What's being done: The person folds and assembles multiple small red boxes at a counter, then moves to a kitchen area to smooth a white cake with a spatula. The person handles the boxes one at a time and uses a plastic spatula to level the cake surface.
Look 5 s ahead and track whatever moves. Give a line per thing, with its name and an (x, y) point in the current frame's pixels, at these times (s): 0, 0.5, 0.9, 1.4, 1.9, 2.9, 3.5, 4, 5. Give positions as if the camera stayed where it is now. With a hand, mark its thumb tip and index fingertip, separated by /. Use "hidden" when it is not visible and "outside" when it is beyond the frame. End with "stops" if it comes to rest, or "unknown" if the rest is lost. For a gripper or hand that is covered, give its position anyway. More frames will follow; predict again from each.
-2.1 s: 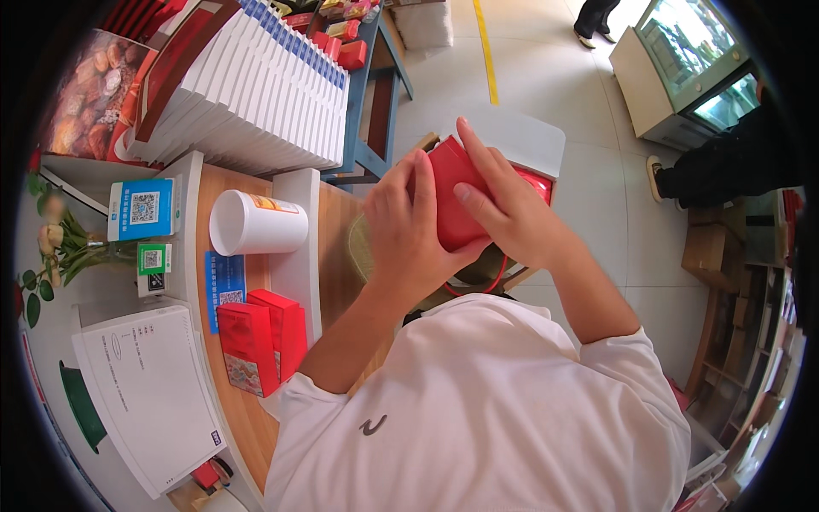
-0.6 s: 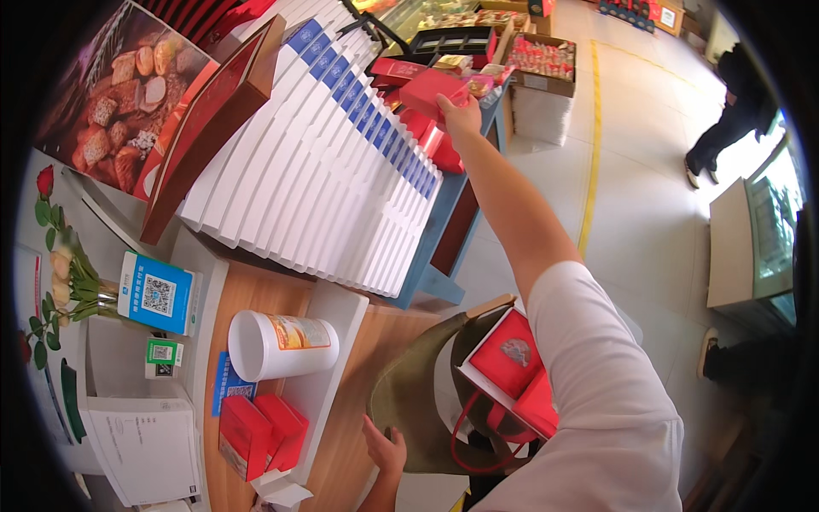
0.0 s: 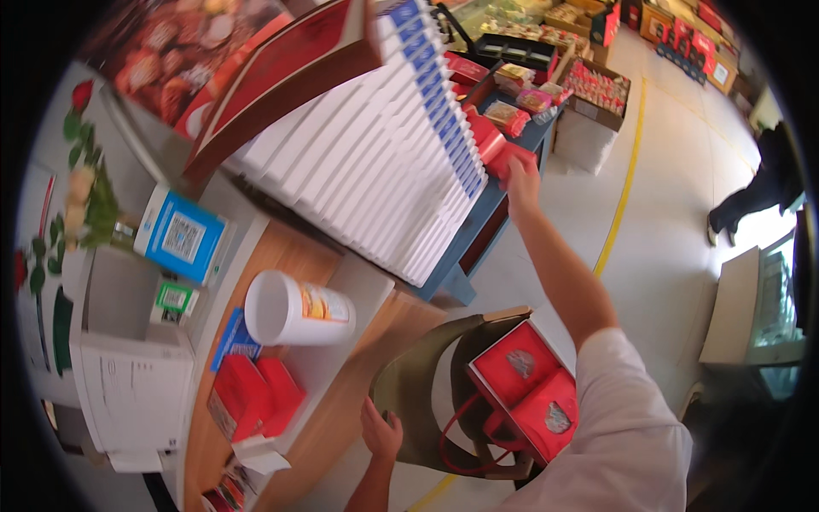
small red box: (511, 161) (479, 276) hidden hidden hidden hidden hidden hidden hidden
left hand: (392, 415)/(366, 398) (360, 505)/(367, 487) outside outside outside outside outside unknown
right hand: (511, 156)/(507, 154) (397, 475)/(392, 470) outside outside outside outside outside outside unknown

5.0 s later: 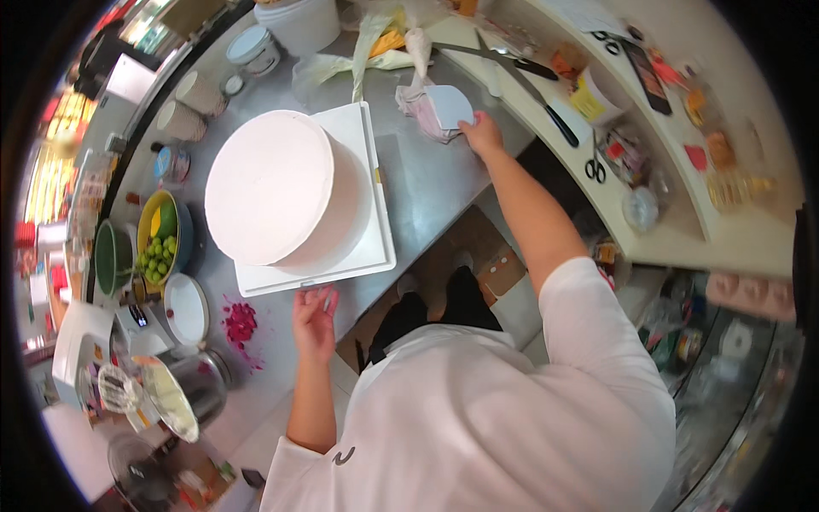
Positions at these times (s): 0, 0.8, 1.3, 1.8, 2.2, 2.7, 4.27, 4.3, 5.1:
white plastic scraper spatula: (449, 106) (422, 69) (343, 110) (340, 132) (357, 146) (363, 152) (368, 169) stops
left hand: (315, 299)/(309, 280) (338, 302)/(327, 288) (272, 308)/(278, 289) (309, 298)/(316, 286) (296, 300)/(298, 286) (295, 295)/(296, 279) (322, 284)/(321, 271) (331, 282)/(329, 269) (326, 280)/(328, 264)
right hand: (456, 125)/(474, 117) (433, 84)/(425, 76) (361, 122)/(350, 113) (356, 146)/(343, 134) (365, 160)/(352, 148) (371, 170)/(360, 154) (380, 190)/(367, 173) stops

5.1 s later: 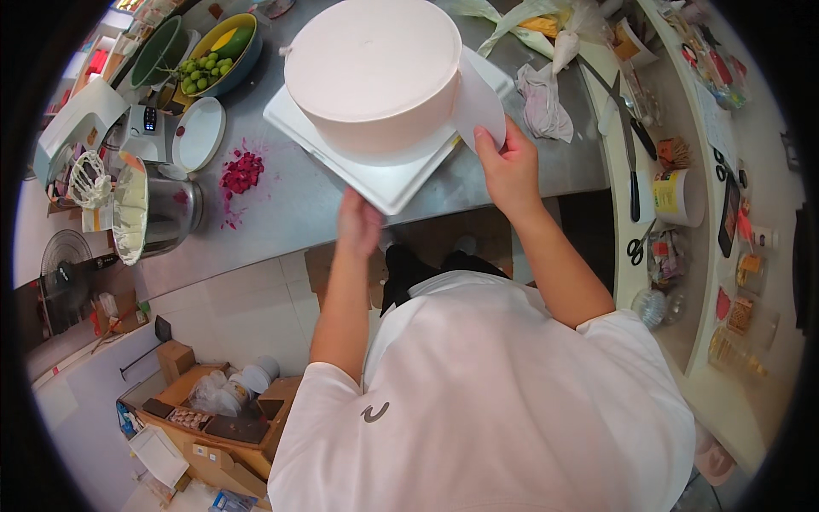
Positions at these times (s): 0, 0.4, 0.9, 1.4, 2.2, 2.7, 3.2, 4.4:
white plastic scraper spatula: (480, 108) (477, 109) (474, 116) (475, 119) (579, 136) (564, 128) (569, 124) (566, 148)
left hand: (355, 180)/(365, 167) (403, 195)/(409, 181) (394, 194)/(404, 182) (409, 192)/(417, 182) (344, 188)/(353, 174) (372, 185)/(382, 170) (378, 184)/(390, 175) (350, 185)/(359, 174)
right hand: (476, 131)/(473, 113) (476, 135)/(474, 109) (471, 138)/(470, 113) (473, 142)/(470, 118) (590, 160)/(586, 133) (578, 155)/(566, 128) (584, 162)/(569, 125) (581, 168)/(570, 149)

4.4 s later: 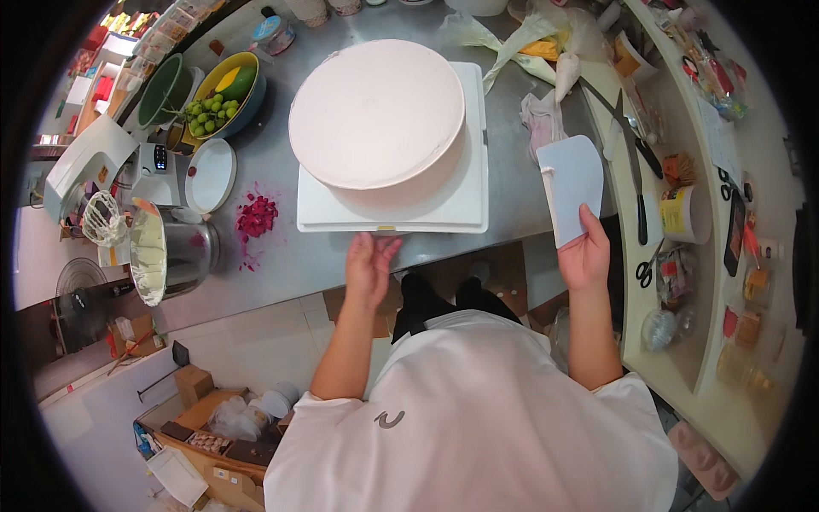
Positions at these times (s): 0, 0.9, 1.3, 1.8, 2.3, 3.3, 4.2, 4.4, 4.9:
white plastic scraper spatula: (572, 187) (570, 169) (535, 161) (527, 153) (521, 146) (500, 117) (462, 87) (450, 83) (438, 81)
left hand: (364, 232)/(373, 220) (481, 279)/(501, 254) (481, 240)/(518, 216) (478, 230)/(511, 208) unknown
right hand: (587, 207)/(576, 188) (591, 208)/(592, 179) (557, 199)/(551, 179) (548, 188)/(539, 171) (544, 177)/(533, 164) (525, 145)/(517, 132) (483, 109)/(480, 93) (476, 100)/(467, 87) (459, 100)/(456, 85)

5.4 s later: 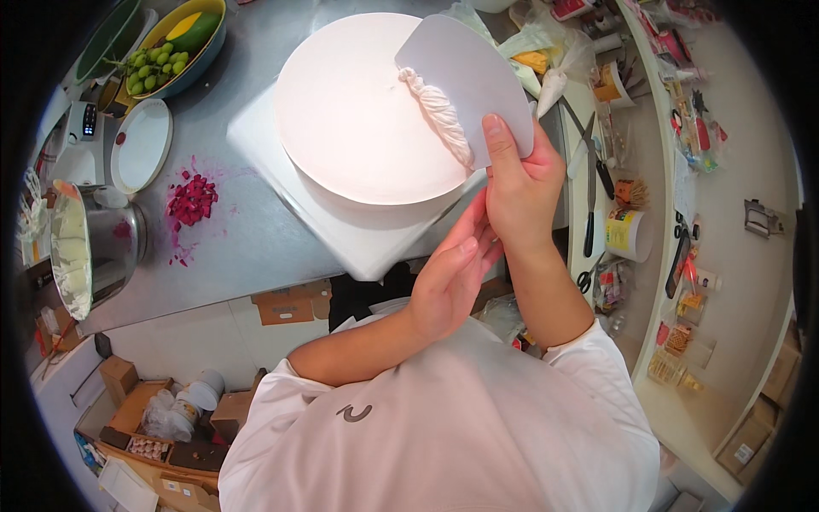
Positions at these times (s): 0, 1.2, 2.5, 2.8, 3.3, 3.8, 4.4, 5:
white plastic scraper spatula: (468, 90) (547, 100) (585, 373) (553, 426) (517, 403) (542, 348) (518, 339) (503, 350)
right hand: (493, 120)/(484, 100) (579, 160)/(578, 115) (580, 396)/(585, 377) (545, 446)/(553, 429) (496, 414)/(512, 414) (525, 348)/(540, 349) (506, 344)/(518, 343) (491, 363)/(501, 359)

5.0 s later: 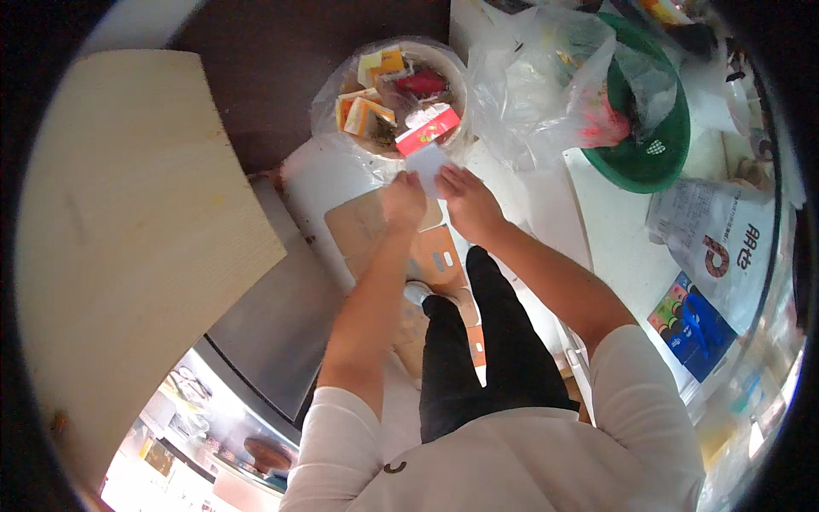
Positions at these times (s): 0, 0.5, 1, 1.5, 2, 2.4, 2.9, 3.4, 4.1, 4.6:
white plastic scraper spatula: (429, 168) (462, 276) (230, 383) (161, 350) (162, 338) (131, 362) (198, 345) (155, 357) (200, 331) (207, 341)
pink-stained white cloth: (190, 386) (190, 386) (190, 386) (188, 406) (202, 428) (185, 424) (202, 416) (160, 416) (170, 356) (169, 355)
left hand: (413, 172)/(409, 182) (429, 442)/(433, 429) (227, 397)/(217, 394) (211, 420)/(207, 410) (207, 420)/(205, 408) (193, 416)/(190, 403) (208, 399)/(217, 394) (196, 433)/(197, 416) (200, 339)/(195, 333) (201, 349)/(195, 340)
right hand: (453, 200)/(442, 176) (511, 302)/(484, 261) (234, 390)/(225, 367) (149, 344)/(154, 338) (157, 335)/(162, 334) (125, 359)/(129, 363) (182, 334)/(191, 335) (139, 347)/(149, 354) (202, 335)/(209, 337) (206, 343)/(214, 343)

